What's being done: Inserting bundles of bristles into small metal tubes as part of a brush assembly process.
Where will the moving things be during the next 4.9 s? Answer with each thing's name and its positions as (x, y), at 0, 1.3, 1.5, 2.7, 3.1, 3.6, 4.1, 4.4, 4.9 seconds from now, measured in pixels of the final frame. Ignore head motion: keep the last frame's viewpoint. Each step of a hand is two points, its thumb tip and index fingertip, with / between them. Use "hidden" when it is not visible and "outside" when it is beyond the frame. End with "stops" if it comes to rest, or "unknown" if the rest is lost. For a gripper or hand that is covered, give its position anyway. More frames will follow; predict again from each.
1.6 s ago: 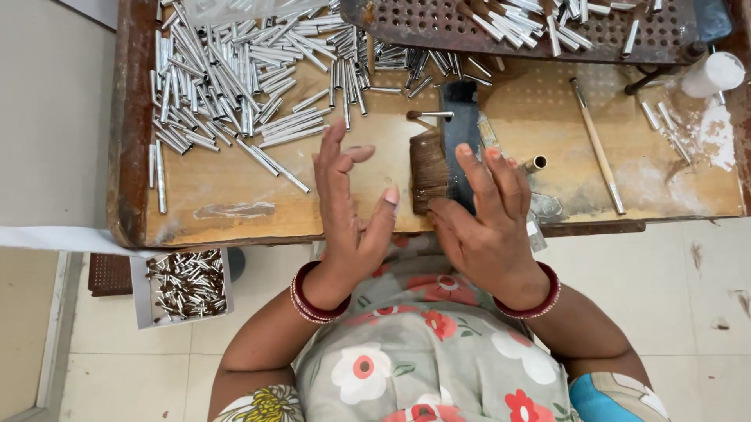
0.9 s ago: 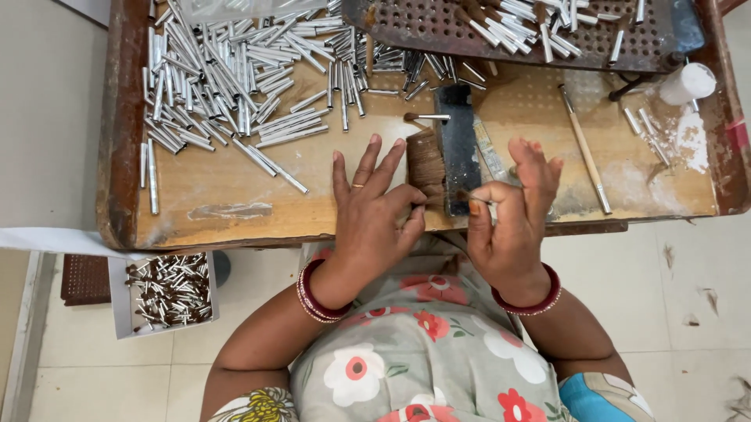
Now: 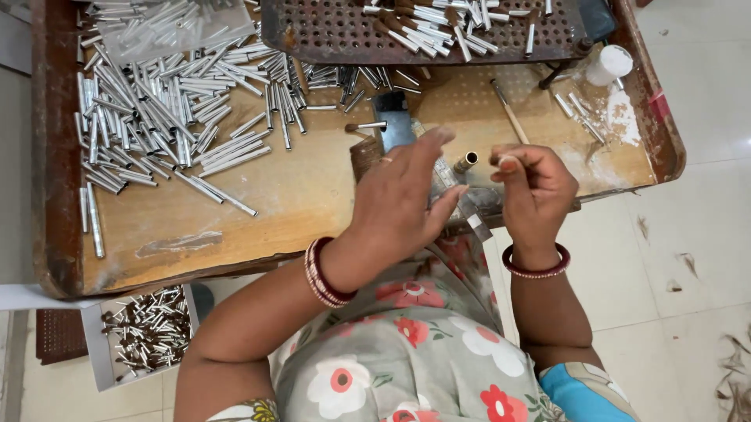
brass cylinder mould: (466, 162) (479, 167) (479, 172) (471, 170) stops
small bundle of brown bristles: (494, 159) hidden hidden hidden (508, 177) (473, 219) (473, 220) (487, 210) (476, 218)
left hand: (455, 176)/(440, 153) (367, 189)/(357, 196) (355, 186)/(348, 187) (362, 193)/(350, 186) (425, 198)/(417, 176) (453, 214)/(448, 227) (366, 177)/(366, 165) (207, 116)/(210, 113) (371, 184)/(393, 153)
right hand: (511, 160)/(509, 159) (465, 176)/(483, 163) (461, 180)/(482, 172) (469, 167)/(484, 159) (503, 175)/(499, 174) (480, 229)/(476, 209) (480, 224)/(483, 215) (498, 207)/(503, 200) (487, 217)/(489, 208)

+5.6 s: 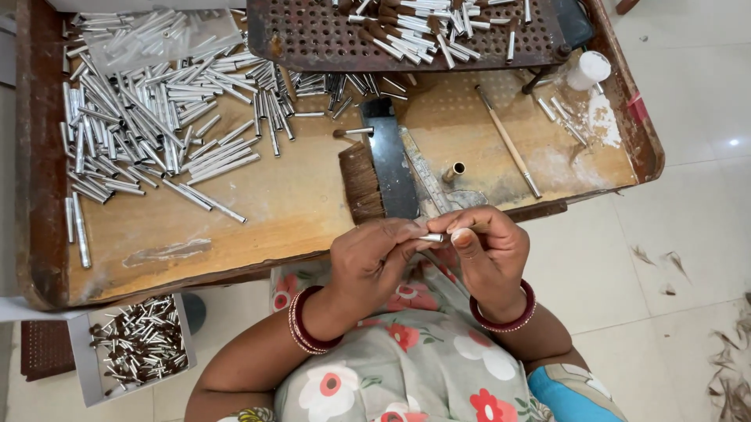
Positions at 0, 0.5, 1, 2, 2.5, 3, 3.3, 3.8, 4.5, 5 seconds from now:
wooden rod with metal tips: (508, 142) (508, 142) (508, 142) (508, 142) (439, 228) (494, 171) (529, 135) stops
small bundle of brown bristles: (452, 236) (444, 246) (450, 245) (406, 216) (386, 203) (363, 200) (376, 206) (396, 217) (424, 232) (461, 249)
small silver metal tube: (431, 237) (429, 246) (424, 244) (374, 200) (367, 195) (381, 206) (419, 237) (421, 255) (429, 245) (469, 258)
left hand: (421, 241)/(416, 229) (419, 250)/(417, 237) (415, 247)/(411, 238) (384, 211)/(381, 202) (369, 203)/(371, 197) (383, 213)/(385, 208) (425, 246)/(421, 233) (403, 239)/(407, 240) (426, 257)/(425, 252) (441, 272)/(436, 246)
right hand: (463, 235)/(456, 227) (445, 249)/(453, 239) (441, 281)/(455, 225) (493, 148)/(515, 137) (455, 235)/(463, 229) (497, 189)/(502, 176) (432, 254)/(436, 231) (430, 267)/(437, 253) (427, 263)/(435, 253) (466, 260)/(477, 250)

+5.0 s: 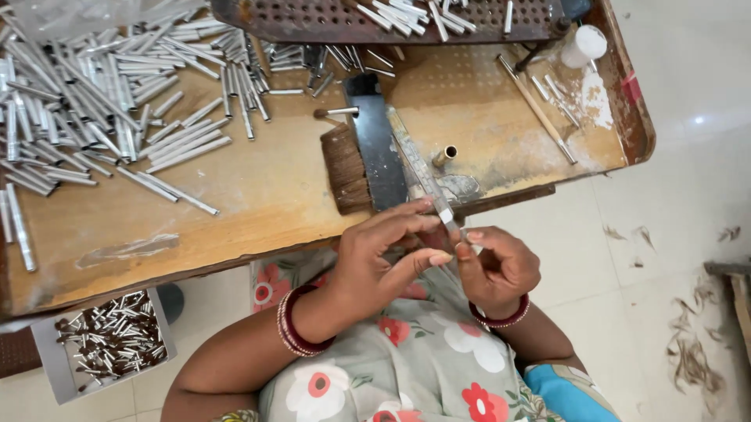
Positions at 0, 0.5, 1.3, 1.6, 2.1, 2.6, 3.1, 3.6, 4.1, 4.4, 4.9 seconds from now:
small bundle of brown bristles: (455, 236) (462, 245) (427, 218) hidden hidden hidden hidden hidden hidden hidden hidden
small silver metal tube: (464, 245) (471, 257) (431, 228) hidden hidden hidden hidden hidden hidden hidden hidden
small bundle of brown bristles: hidden hidden hidden hidden hidden (357, 199) (376, 218) (414, 217) (471, 158) (462, 158) hidden
left hand: (437, 260)/(432, 233) (434, 280)/(425, 260) (426, 235)/(416, 229) (361, 211)/(333, 149) (337, 195)/(309, 137) (356, 213)/(350, 192) (370, 216)/(356, 198) (395, 212)/(391, 219) (450, 168)/(466, 105) (444, 168)/(465, 109) (367, 163)/(356, 159)
right hand: (460, 246)/(472, 237) (481, 267)/(477, 254) (430, 247)/(434, 231) (445, 52)/(461, 30) (379, 208)/(382, 193) (368, 193)/(372, 192) (410, 208)/(419, 196) (425, 216)/(432, 207) (479, 147)/(479, 149) (467, 159)/(466, 151) (448, 165)/(472, 129)

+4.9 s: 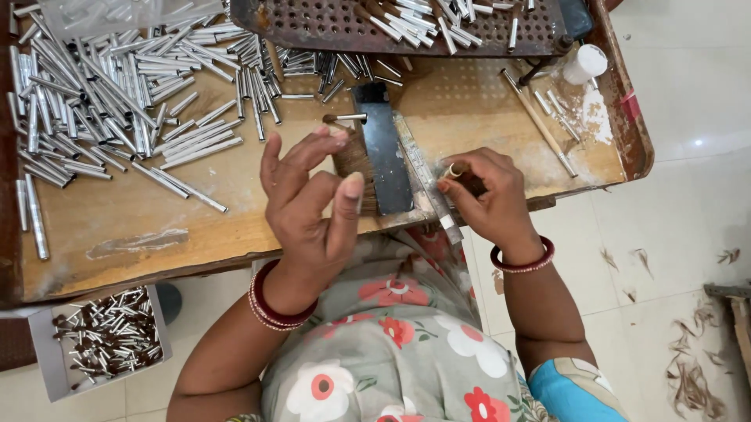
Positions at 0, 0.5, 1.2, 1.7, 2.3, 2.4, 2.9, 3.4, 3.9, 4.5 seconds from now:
small bundle of brown bristles: hidden hidden hidden (458, 199) (447, 217) (428, 206) (437, 226) (485, 217) (456, 225) (447, 236)
left hand: (366, 179)/(355, 175) (322, 177)/(315, 179) (329, 183)/(319, 182) (433, 204)/(429, 183) (434, 218)/(430, 225) (419, 210)/(416, 218) (430, 226)/(429, 235) (308, 103)/(314, 98) (418, 228)/(425, 211) (417, 241)/(421, 226)
right hand: (445, 180)/(468, 146) (440, 172)/(465, 165) (457, 158)/(466, 153) (489, 194)/(483, 190) (464, 217)/(469, 207) (496, 198)/(503, 189) (437, 230)/(446, 218) (499, 219)/(500, 210) (474, 224)/(465, 215) (446, 237)/(452, 227)

